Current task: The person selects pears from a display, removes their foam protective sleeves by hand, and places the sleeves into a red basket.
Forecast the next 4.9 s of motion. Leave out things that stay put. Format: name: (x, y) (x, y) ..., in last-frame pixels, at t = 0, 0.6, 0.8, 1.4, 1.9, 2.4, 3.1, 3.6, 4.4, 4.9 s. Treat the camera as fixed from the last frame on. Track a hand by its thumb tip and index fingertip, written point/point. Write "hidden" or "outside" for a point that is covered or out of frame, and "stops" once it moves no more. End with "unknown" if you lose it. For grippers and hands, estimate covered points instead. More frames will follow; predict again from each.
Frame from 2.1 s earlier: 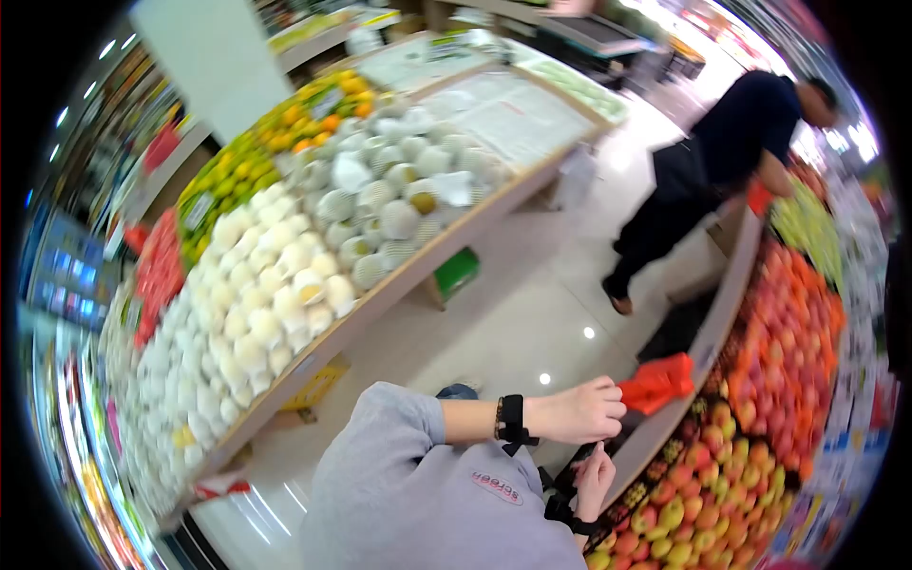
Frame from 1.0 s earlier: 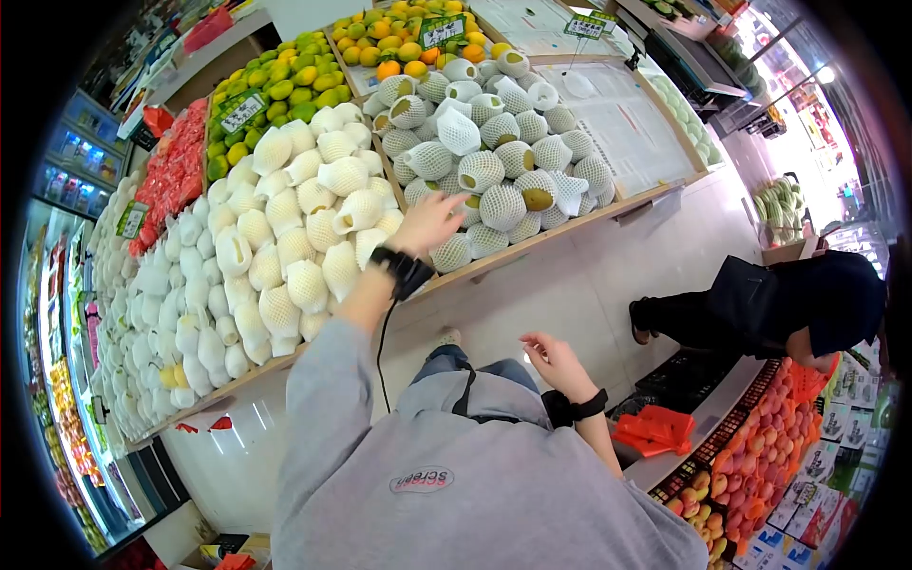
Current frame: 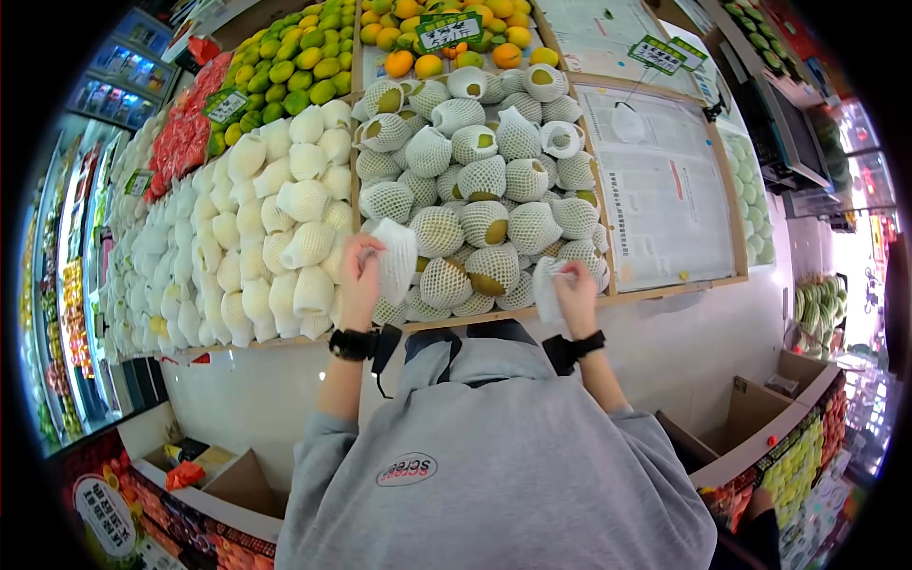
bunch of white foam sleeves: (395, 259) (447, 250) (426, 263) (323, 239) (330, 182) (430, 197) (292, 281) (198, 378) (183, 419) (150, 345)
left hand: (375, 259)/(381, 245) (443, 262)/(428, 235) (425, 289)/(388, 236) (367, 279)/(362, 235) (335, 205)/(324, 186) (427, 244)/(418, 216) (305, 330)/(308, 302) (238, 381)/(241, 341) (211, 419)/(214, 390) (145, 264)/(141, 254)
right hand: (558, 277)/(564, 270) (551, 159)/(546, 144) (563, 144)/(566, 131) (369, 247)/(372, 220) (613, 165)/(614, 150) (641, 129)/(633, 126) (377, 297)/(386, 275) (273, 374)/(290, 340) (224, 419)/(235, 401) (175, 359)/(183, 348)

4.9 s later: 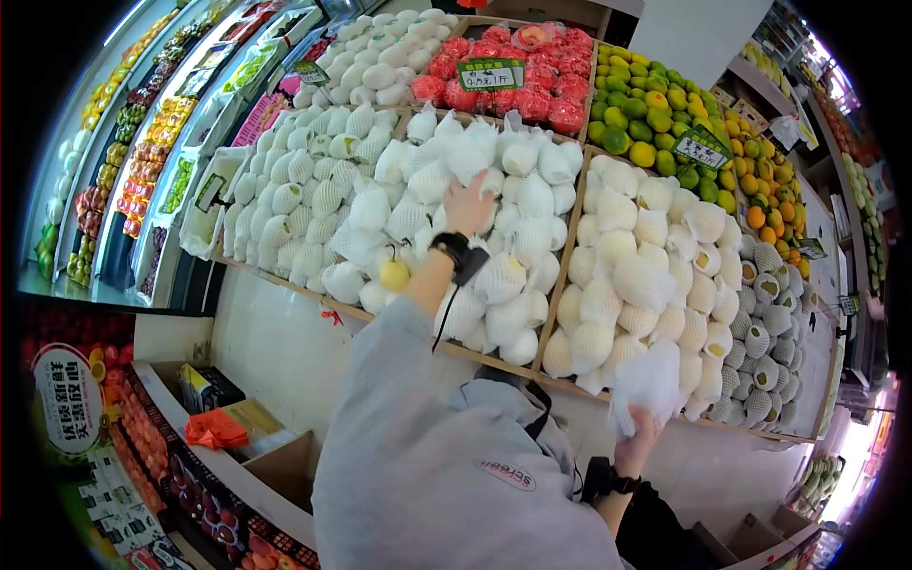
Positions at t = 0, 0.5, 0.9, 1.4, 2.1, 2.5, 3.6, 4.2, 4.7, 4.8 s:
bunch of white foam sleeves: (646, 386) (651, 392) (580, 407) (546, 437) (511, 409) (407, 345) (450, 357) (521, 396) (493, 382) (494, 374)
white foam net sleeve: (343, 281) (343, 281) (343, 281) (343, 281) (343, 281) (343, 281) (343, 281) (319, 265) (349, 295) (353, 287)
left hand: (494, 195)/(488, 175) (500, 178)/(489, 164) (541, 385)/(556, 365) (428, 343)/(427, 323) (354, 219)/(342, 197) (364, 339)/(384, 299) (346, 321)/(360, 300) (311, 270)/(315, 262) (333, 282)/(343, 276) (336, 276)/(347, 270)
right hand: (639, 411)/(648, 400) (633, 420)/(645, 409) (578, 437)/(584, 432) (539, 462)/(548, 448) (516, 449)/(517, 427) (439, 371)/(435, 349) (483, 381)/(478, 357) (534, 435)/(536, 411) (511, 422)/(517, 391) (507, 416)/(513, 385)

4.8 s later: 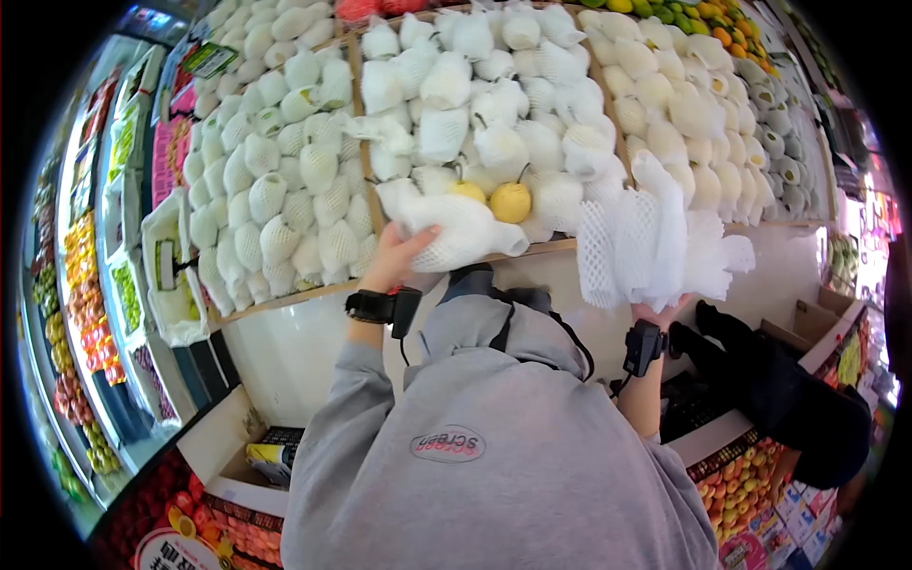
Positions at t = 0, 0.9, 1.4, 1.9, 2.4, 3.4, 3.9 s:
bunch of white foam sleeves: (660, 245) (515, 203) (519, 148) (539, 81) (571, 78) (564, 86) (564, 86)
white foam net sleeve: (453, 232) (361, 197) stops
white foam net sleeve: hidden hidden hidden (473, 195) (405, 209) (401, 225) (401, 225)
white foam net sleeve: hidden hidden hidden (425, 210) (369, 228) (354, 233) (413, 236)
left hand: (428, 231)/(428, 218) (450, 193)/(452, 176) (436, 193)/(440, 181) (395, 222)/(405, 198) (364, 249)/(373, 229) (339, 265)/(342, 251) (371, 249)/(371, 240)
right hand: (694, 278)/(669, 249) (542, 222)/(530, 192) (555, 171)/(540, 146) (551, 85)/(545, 86) (590, 94)/(575, 85) (517, 205)/(523, 185) (494, 217)/(517, 181)

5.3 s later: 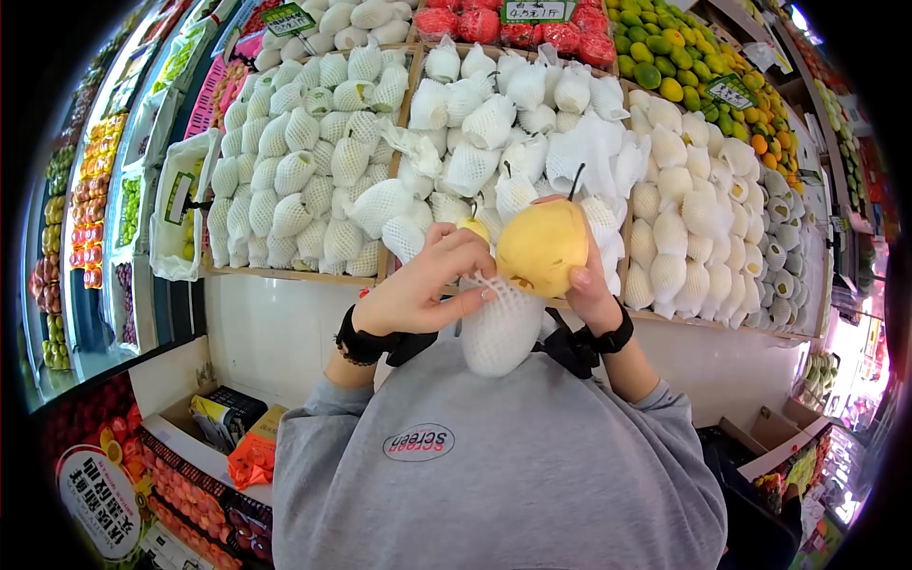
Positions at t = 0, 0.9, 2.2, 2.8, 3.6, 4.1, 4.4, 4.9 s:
white foam net sleeve: (500, 328) (566, 354) (510, 261) (452, 236) (420, 196) stops
yellow pear with long stem: (543, 248) (639, 277) (567, 221) (641, 158) (545, 179) (507, 193) (565, 185) (540, 209)
white tissue wrapping paper: hidden hidden hidden (527, 190) (527, 190) (483, 225) (490, 214) (489, 227)
left hand: (485, 301)/(487, 284) (532, 391)/(539, 374) (507, 274)/(482, 192) (423, 245)/(427, 229) (460, 215)/(458, 199) (471, 221)/(480, 214) (456, 221)/(469, 215) (494, 236)/(493, 223)
right hand: (578, 268)/(544, 200) (672, 322)/(637, 208) (576, 235)/(572, 188) (668, 174)/(636, 148) (552, 184)/(557, 169) (532, 189)/(513, 182) (594, 186)/(553, 176) (576, 206)/(532, 191)

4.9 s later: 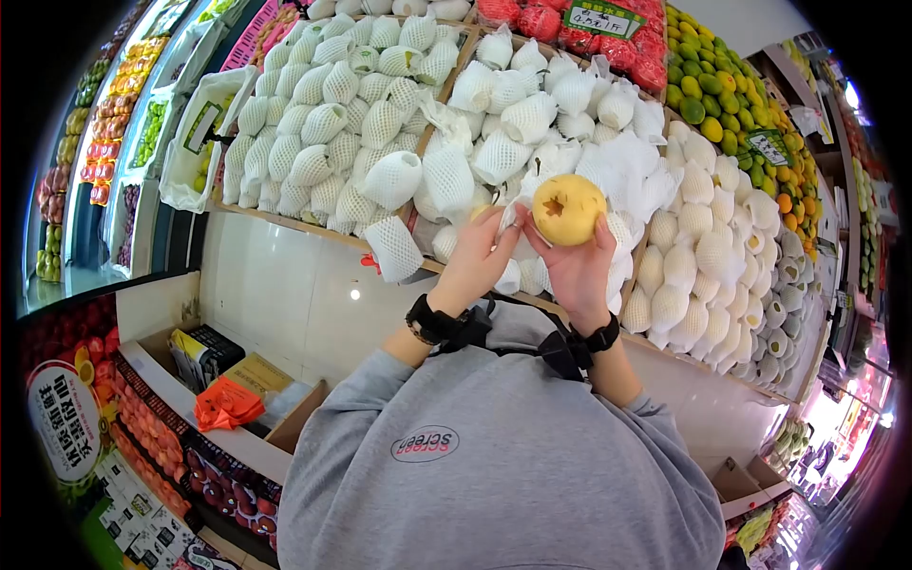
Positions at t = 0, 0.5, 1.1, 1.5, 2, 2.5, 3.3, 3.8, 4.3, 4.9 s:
yellow pear with long stem: (569, 209) (560, 244) (547, 228) (568, 206) (519, 174) (506, 183) (479, 216) (438, 210) (477, 260) (467, 296)
white tissue wrapping paper: (513, 217) (504, 231) (501, 222) (538, 220) (496, 185) (499, 207) (465, 224) (427, 204) (477, 258) (465, 289)
left hand: (516, 226)/(517, 213) (489, 210)/(496, 199) (486, 239)/(509, 211) (485, 197)/(507, 176) (474, 171)/(499, 159) (509, 235)/(479, 185) (490, 264)/(480, 216) (468, 246)/(458, 211) (509, 290)/(493, 214) (470, 289)/(458, 261)
right hand: (604, 215)/(563, 191) (595, 242)/(557, 220) (541, 254)/(566, 197) (541, 232)/(572, 178) (507, 210)/(547, 146) (496, 249)/(529, 179) (467, 248)/(473, 193) (502, 212)/(469, 194) (491, 258)/(485, 224) (465, 334)/(448, 269)

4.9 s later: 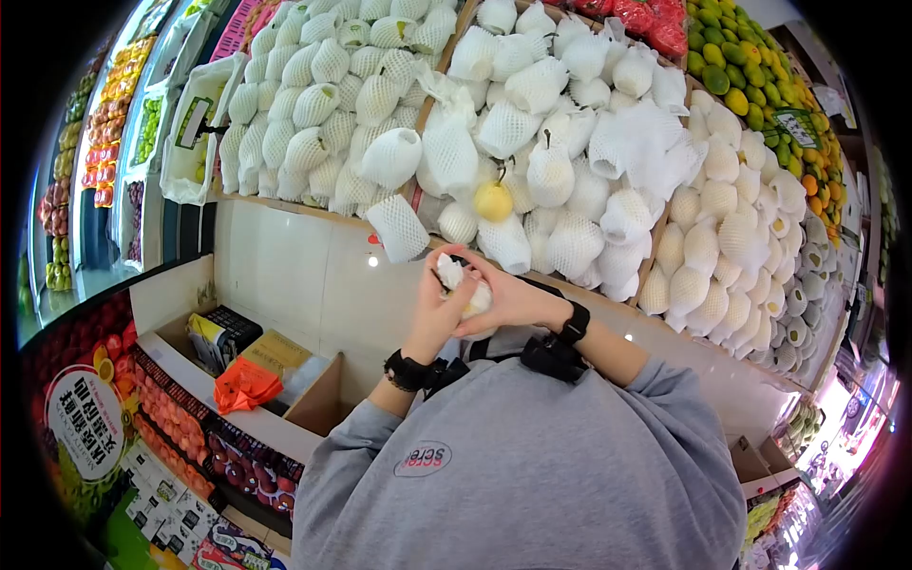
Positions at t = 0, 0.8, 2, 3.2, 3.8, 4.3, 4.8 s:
white foam net sleeve: (450, 150) (448, 134) (478, 368) (535, 272) (542, 273) (533, 291) (527, 346)
yellow pear with long stem: (467, 289) (556, 243) (534, 282) (538, 273) (550, 273) (535, 280) (529, 332)
white tissue wrapping paper: (463, 285) (556, 243) (534, 279) (552, 250) (568, 244) (544, 239) (539, 290)
left hand: (471, 280)/(459, 249) (465, 157)/(434, 162) (474, 369)/(494, 338) (532, 307)/(530, 234) (535, 317)/(548, 226) (516, 253)/(545, 234) (538, 309)/(552, 281)
right hand: (463, 333)/(446, 261) (573, 217)/(545, 211) (555, 235)/(514, 243) (567, 251)/(532, 244) (578, 298)/(571, 237) (551, 319)/(576, 288) (558, 359)/(574, 342)

